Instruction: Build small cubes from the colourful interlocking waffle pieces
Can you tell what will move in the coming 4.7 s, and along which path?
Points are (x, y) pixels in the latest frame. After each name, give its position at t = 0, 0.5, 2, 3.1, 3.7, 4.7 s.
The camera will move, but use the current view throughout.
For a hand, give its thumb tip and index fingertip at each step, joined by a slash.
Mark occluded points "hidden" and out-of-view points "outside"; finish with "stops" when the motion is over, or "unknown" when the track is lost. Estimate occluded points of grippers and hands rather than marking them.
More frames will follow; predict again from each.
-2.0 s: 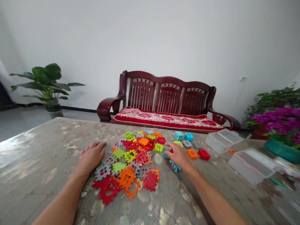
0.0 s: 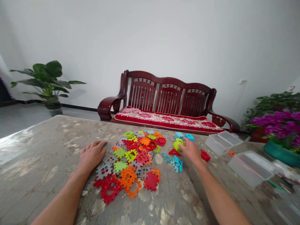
red triangular waffle piece: (174, 153) (174, 153) (162, 159) (159, 160) stops
blue triangular waffle piece: (175, 162) (175, 162) (163, 168) (166, 172) stops
solid red square waffle piece: (161, 141) (161, 141) (161, 141) (169, 152) (172, 160) (205, 149)
right hand: (180, 145)/(184, 138) (178, 146)/(181, 138) (165, 162)/(162, 155) (170, 150)/(166, 145) (173, 163)/(171, 156) (205, 149)/(209, 147)

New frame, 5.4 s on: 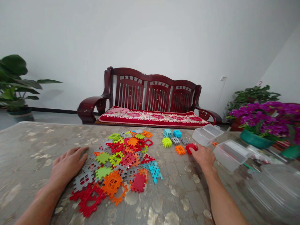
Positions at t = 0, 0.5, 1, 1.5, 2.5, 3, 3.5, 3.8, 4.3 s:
red cut-out waffle piece: (149, 142) (149, 142) (148, 144) (155, 149) (191, 143) (191, 147) stops
right hand: (192, 148)/(195, 147) (186, 146)/(187, 144) (150, 147)/(146, 144) (156, 152)/(157, 152) (193, 146)/(194, 140) (195, 149)/(194, 147) (195, 148)/(195, 146) (195, 146)/(195, 141) (203, 146)/(205, 141)

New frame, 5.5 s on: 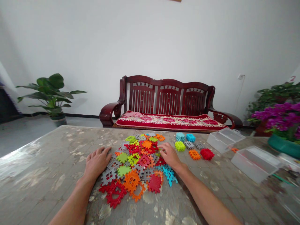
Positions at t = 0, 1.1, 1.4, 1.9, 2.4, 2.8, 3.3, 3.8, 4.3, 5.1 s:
red waffle piece with round hole: (159, 149) (177, 158) (178, 158) (198, 147) (207, 151) stops
right hand: (162, 152)/(157, 149) (178, 162)/(175, 153) (178, 162)/(177, 154) (197, 150)/(198, 145) (210, 152)/(212, 150) (210, 153)/(211, 150) (203, 154)/(217, 145) (203, 154)/(215, 146) (203, 153)/(214, 146) (162, 141)/(160, 134)

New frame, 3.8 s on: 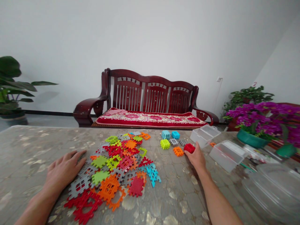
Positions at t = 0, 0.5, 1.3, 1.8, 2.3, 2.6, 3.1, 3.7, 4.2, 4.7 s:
orange square waffle piece: (145, 136) (145, 136) (143, 136) (142, 140) (147, 147) (152, 152) (159, 161) stops
orange square waffle piece: hidden hidden hidden hidden hidden hidden (135, 142) (147, 149) (148, 151) (150, 151)
right hand: (186, 150)/(197, 142) (186, 149)/(196, 142) (147, 140)/(145, 132) (148, 143)/(144, 143) (154, 144)/(149, 144) (135, 134)/(135, 130) (136, 136)/(133, 138) (149, 150)/(145, 151) (151, 157)/(147, 151) (165, 151)/(164, 146)

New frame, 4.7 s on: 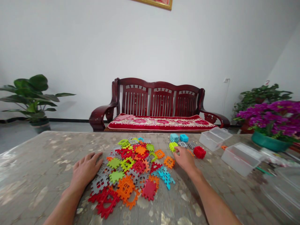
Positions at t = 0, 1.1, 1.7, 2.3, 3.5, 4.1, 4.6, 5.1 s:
stack of lime green waffle pieces: (173, 147) (168, 145) (167, 144) stops
orange square waffle piece: (169, 162) (169, 162) (169, 162) (169, 162) (175, 159) (188, 152) stops
right hand: (175, 153)/(173, 149) (172, 145)/(171, 145) (171, 149)/(167, 145) (172, 157)/(167, 150) (179, 164)/(177, 156) (191, 155)/(192, 148) stops

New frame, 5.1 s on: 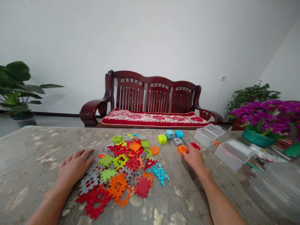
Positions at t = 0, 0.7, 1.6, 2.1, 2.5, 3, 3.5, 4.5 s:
orange square waffle piece: (155, 150) (155, 150) (155, 150) (159, 148) (165, 153) (166, 150) (178, 148) (178, 149)
right hand: (185, 152)/(187, 144) (183, 153)/(187, 145) (163, 156)/(160, 147) (162, 149)/(160, 148) (167, 157)/(167, 148) (169, 154)/(170, 144) (182, 150)/(183, 142) (181, 151)/(182, 143)

